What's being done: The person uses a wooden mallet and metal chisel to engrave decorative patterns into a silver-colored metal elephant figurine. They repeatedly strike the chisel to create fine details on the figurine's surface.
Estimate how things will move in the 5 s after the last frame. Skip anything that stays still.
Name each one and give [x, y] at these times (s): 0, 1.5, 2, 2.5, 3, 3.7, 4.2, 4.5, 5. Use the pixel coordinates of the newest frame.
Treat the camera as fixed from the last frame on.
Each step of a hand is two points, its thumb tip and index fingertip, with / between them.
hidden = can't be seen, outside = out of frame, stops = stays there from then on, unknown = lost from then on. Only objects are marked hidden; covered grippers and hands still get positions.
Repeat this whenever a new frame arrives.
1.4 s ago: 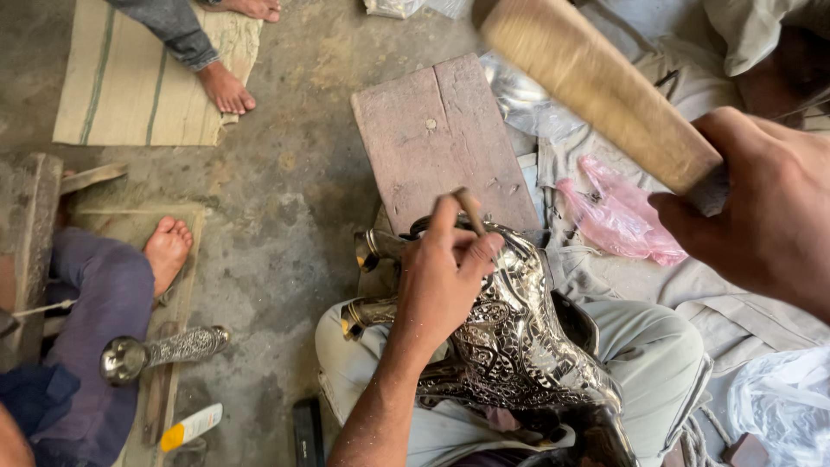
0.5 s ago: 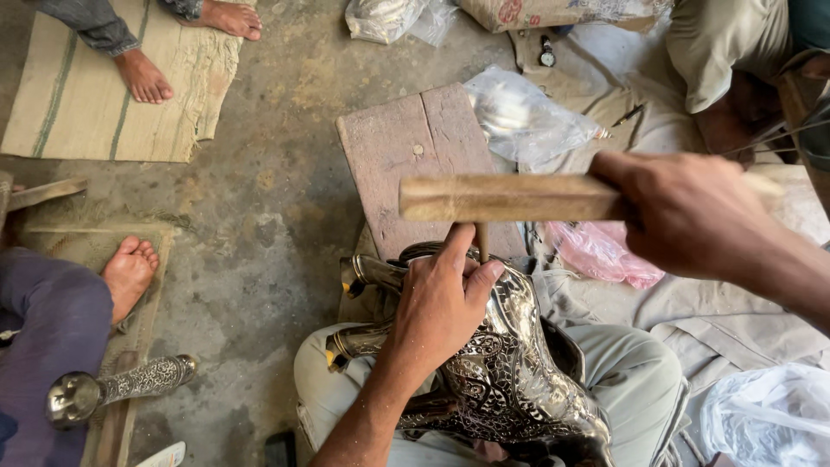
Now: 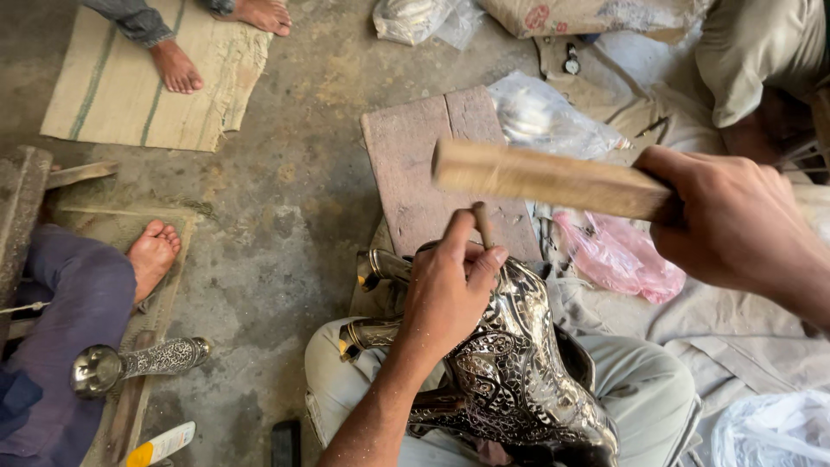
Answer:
wooden mallet stick: [584, 185] [597, 158] [597, 155] [577, 145] [593, 153] [634, 199] [750, 252] [725, 310] [672, 262]
metal chisel: [485, 230] [484, 230] [484, 229] [486, 230] [487, 231] [520, 262] [581, 269] [593, 290] [575, 262]
left hand: [504, 249]/[484, 231] [506, 251]/[483, 236] [506, 249]/[481, 236] [510, 253]/[483, 241] [509, 252]/[483, 240] [532, 282]/[525, 250] [546, 286]/[589, 259] [577, 283]/[612, 279] [547, 277]/[577, 252]
right hand: [669, 215]/[656, 188] [632, 143]/[627, 150] [635, 155]/[623, 153] [651, 163]/[626, 141] [665, 170]/[637, 148] [687, 258]/[710, 206] [693, 327]/[712, 311] [654, 346]/[666, 342] [667, 329]/[697, 300]

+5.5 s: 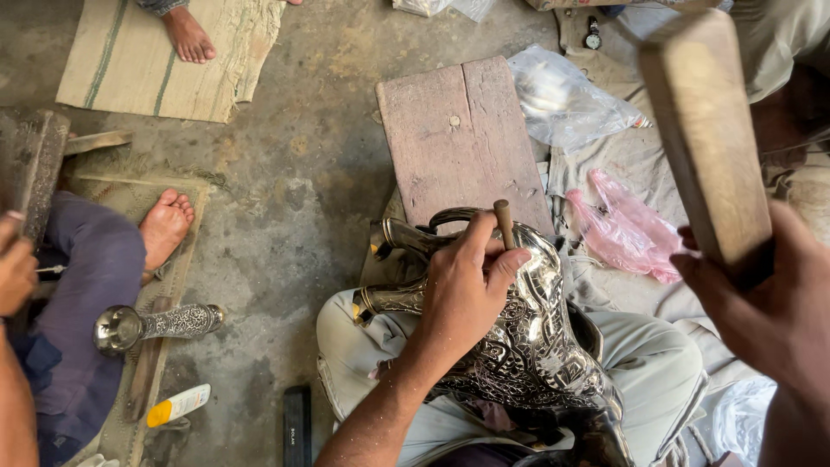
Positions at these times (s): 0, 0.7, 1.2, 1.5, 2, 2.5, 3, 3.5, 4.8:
wooden mallet stick: [711, 149] [590, 145] [624, 195] [622, 200] [623, 178] [625, 225] [596, 177] [596, 260] [609, 319]
metal chisel: [506, 228] [513, 239] [515, 251] [514, 245] [513, 248] [519, 245] [494, 266] hidden hidden
left hand: [528, 248]/[504, 238] [534, 257]/[512, 250] [534, 265]/[520, 246] [533, 260]/[513, 250] [531, 263]/[511, 255] [534, 260]/[519, 249] [518, 271]/[500, 277] [510, 283]/[496, 297] [508, 315]/[506, 304]
right hand: [683, 257]/[713, 212] [661, 199]/[667, 146] [707, 234]/[716, 176] [695, 218]/[694, 186] [694, 246]/[708, 193] [704, 249]/[708, 221] [680, 249]/[677, 149] [658, 250]/[610, 208] [662, 302]/[654, 272]

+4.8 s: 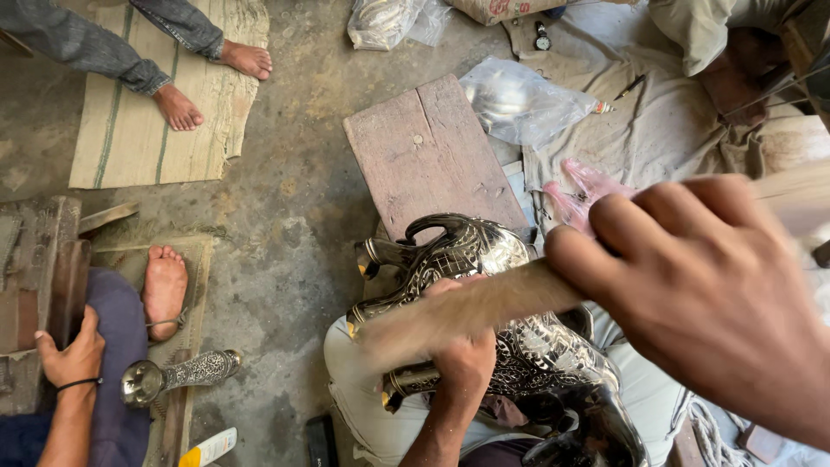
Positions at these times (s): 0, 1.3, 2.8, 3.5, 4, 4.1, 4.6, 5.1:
wooden mallet stick: [551, 283] [556, 307] [704, 196] [520, 146] [581, 163] [584, 106] [450, 239] [485, 250]
metal chisel: hidden hidden [476, 251] [488, 239] [435, 254] [441, 263] hidden hidden
left hand: [482, 300]/[476, 290] [507, 296]/[495, 301] [498, 262]/[480, 239] [505, 261]/[488, 239] [457, 261]/[445, 263] [462, 267]/[451, 272] [475, 269]/[468, 265] [484, 272]/[474, 286]
right hand: [595, 258]/[580, 232] [592, 268]/[605, 254] [643, 289]/[654, 259] [639, 213]/[645, 194] [629, 233]/[645, 190] [617, 231]/[636, 178] [546, 217]/[517, 175] [589, 236]/[553, 204]

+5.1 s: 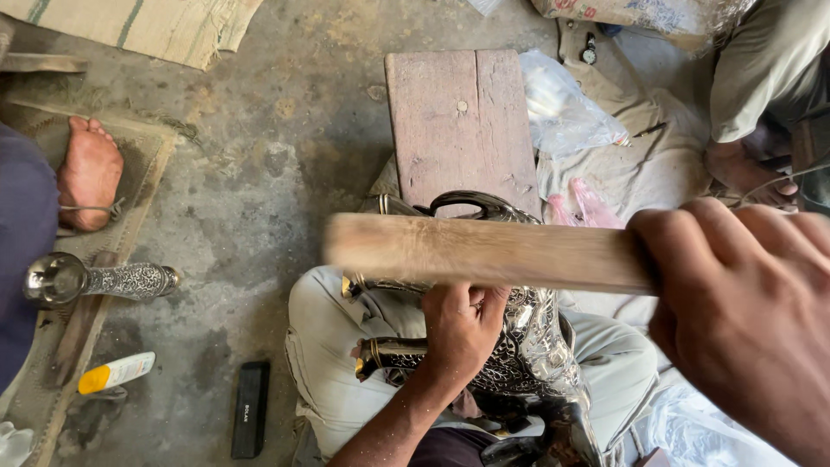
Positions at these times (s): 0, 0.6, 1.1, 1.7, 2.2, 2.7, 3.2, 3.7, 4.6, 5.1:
wooden mallet stick: [545, 257] [571, 264] [552, 254] [505, 251] [550, 256] [573, 241] [603, 195] [650, 220] [624, 221] [610, 195]
left hand: [508, 276]/[491, 288] [506, 273]/[496, 261] [506, 271]/[494, 262] [506, 274]/[491, 280] [510, 272]/[498, 265] [513, 272]/[503, 258] [526, 270]/[511, 264] [530, 268]/[516, 257] [526, 271]/[512, 260] [525, 269]/[518, 242]
right hand: [668, 278]/[649, 234] [676, 273]/[648, 225] [676, 275]/[657, 227] [661, 272]/[643, 214] [655, 269]/[632, 226] [662, 265]/[642, 215] [710, 247]/[718, 184] [693, 251]/[682, 213] [696, 262]/[684, 218] [690, 259]/[689, 231]

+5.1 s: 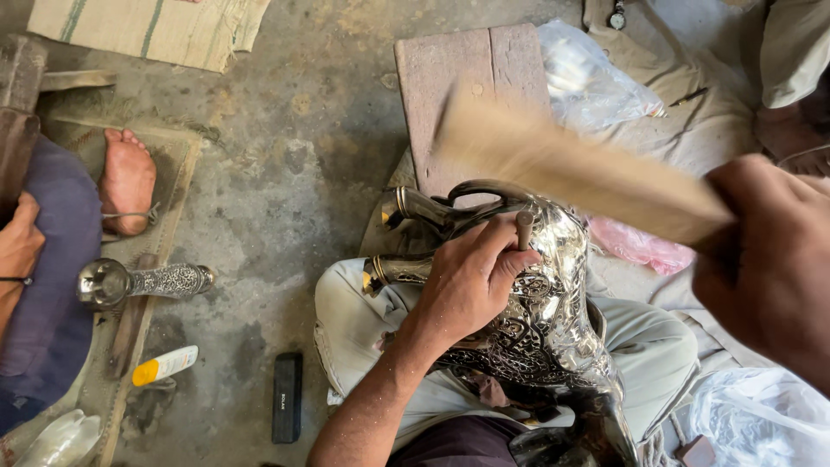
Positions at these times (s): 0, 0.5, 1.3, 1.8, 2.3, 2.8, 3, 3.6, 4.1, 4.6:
wooden mallet stick: [597, 175] [787, 260] outside [691, 389] [646, 419] [617, 440] [618, 435] [618, 435] [618, 435] [590, 429]
metal chisel: [524, 233] [449, 242] [453, 313] [460, 298] [453, 331] [460, 347] stops
engraved silver elephant figurine: [538, 322] [538, 322] [522, 323] [529, 291] [512, 342] [527, 363] [529, 358] [528, 347] [527, 360] [522, 350]
left hand: [534, 255]/[525, 228] [469, 254]/[461, 247] [451, 328]/[437, 330] [467, 314]/[451, 320] [455, 335]/[443, 338] [462, 360]/[445, 363] [464, 359]/[447, 363] [461, 353]/[444, 357] stops
right hand: [712, 235]/[709, 206] [706, 295]/[740, 271] [630, 399]/[612, 395] [645, 348]/[624, 345] [573, 427]/[572, 422] [595, 420]/[621, 424] [607, 326]/[624, 305] [611, 247]/[618, 254] [545, 286]/[557, 267] [580, 343]/[597, 336]

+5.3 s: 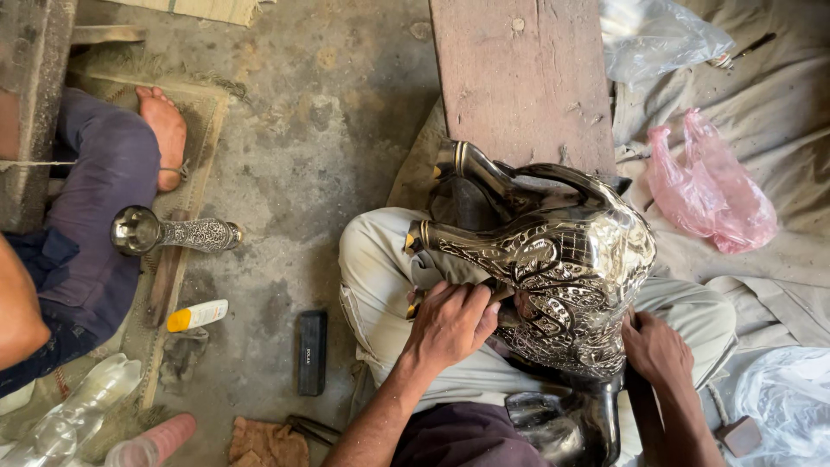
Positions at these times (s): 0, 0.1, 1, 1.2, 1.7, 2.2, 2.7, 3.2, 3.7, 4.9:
wooden mallet stick: [642, 396] [643, 393] outside outside [664, 251] [649, 284] outside outside hidden hidden
metal chisel: [498, 293] [499, 295] [601, 172] [619, 174] [607, 173] [599, 160] [596, 156] [612, 170] [601, 176] [598, 182]
engraved silver elephant figurine: [571, 298] [571, 298] [570, 315] stops
left hand: [492, 305]/[483, 304] [495, 306]/[484, 304] [633, 206]/[605, 170] [649, 195]/[615, 163] [637, 189]/[602, 180] [626, 177]/[594, 167] [623, 179]/[592, 145] [634, 190]/[612, 161] [624, 192]/[601, 174] [615, 197]/[598, 169]
right hand: [626, 314]/[633, 327] [629, 321]/[641, 340] [720, 342]/[750, 337] [755, 305]/[789, 306] [618, 266]/[618, 262] [616, 282]/[605, 280] [759, 243]/[790, 221] [824, 144]/[827, 124] outside/[829, 111] outside

